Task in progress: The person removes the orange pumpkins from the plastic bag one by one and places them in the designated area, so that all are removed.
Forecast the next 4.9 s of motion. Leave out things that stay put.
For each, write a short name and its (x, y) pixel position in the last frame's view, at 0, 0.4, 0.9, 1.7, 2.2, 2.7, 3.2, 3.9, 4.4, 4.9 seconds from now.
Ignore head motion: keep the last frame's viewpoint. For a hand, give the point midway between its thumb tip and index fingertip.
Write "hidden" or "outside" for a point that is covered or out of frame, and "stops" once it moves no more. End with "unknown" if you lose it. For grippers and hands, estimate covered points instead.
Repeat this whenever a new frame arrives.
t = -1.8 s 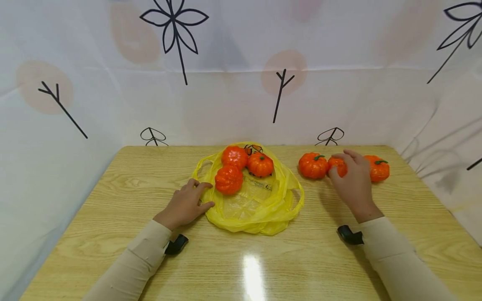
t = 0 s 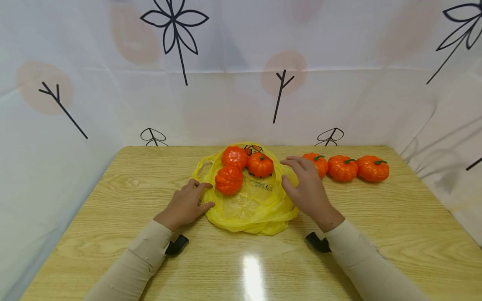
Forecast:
right hand: (289, 170) (281, 172) (271, 174) (252, 178) (242, 181) (234, 182) (231, 183) (234, 185) (234, 185) (237, 189)

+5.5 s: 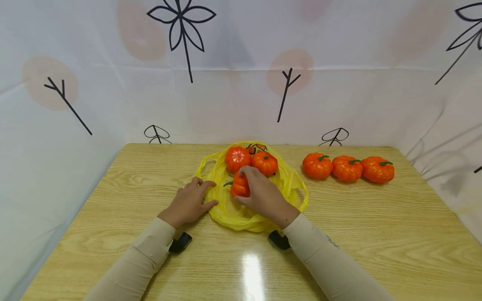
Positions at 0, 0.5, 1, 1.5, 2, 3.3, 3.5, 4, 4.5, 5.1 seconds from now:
orange toy pumpkin: (242, 186) (246, 188) (250, 190) (259, 188) (278, 182) (308, 179) (313, 178) (317, 180) (322, 182) (323, 181)
right hand: (244, 187) (248, 188) (253, 191) (263, 189) (282, 183) (315, 178) (319, 178) (323, 180) (327, 181) (329, 180)

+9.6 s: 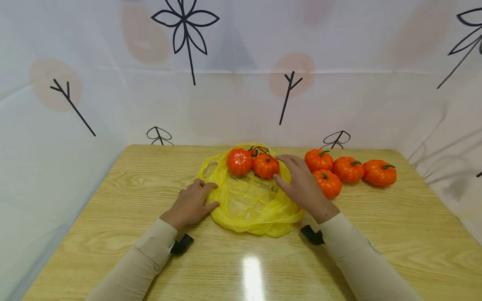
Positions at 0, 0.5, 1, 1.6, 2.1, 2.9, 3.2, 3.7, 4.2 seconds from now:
orange toy pumpkin: (266, 166) (266, 166) (265, 166) (265, 166) (265, 168) (265, 172) (265, 171) (274, 172) (283, 175)
right hand: (282, 168) (277, 164) (272, 164) (273, 167) (274, 171) (273, 174) (275, 173) (284, 177) (293, 181)

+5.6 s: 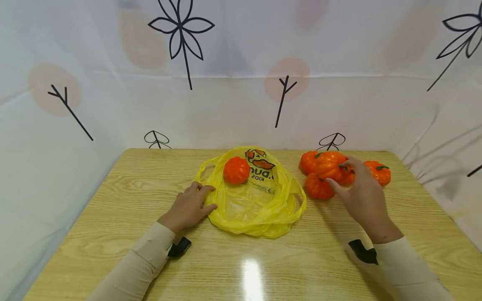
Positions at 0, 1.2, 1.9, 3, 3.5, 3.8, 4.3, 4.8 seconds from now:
orange toy pumpkin: (331, 167) (353, 178) (354, 187) stops
right hand: (344, 172) (362, 181) (363, 188) (358, 188) (350, 177) (328, 176) (300, 174) (274, 176)

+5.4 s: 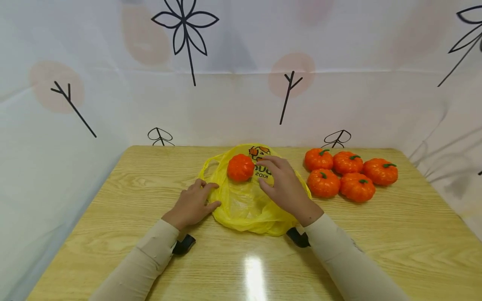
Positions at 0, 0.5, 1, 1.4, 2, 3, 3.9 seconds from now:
orange toy pumpkin: (240, 168) (240, 168) (239, 168) (239, 168) (240, 169) (241, 173) (247, 183)
right hand: (264, 173) (255, 170) (247, 167) (246, 171) (249, 172) (250, 171) (251, 183)

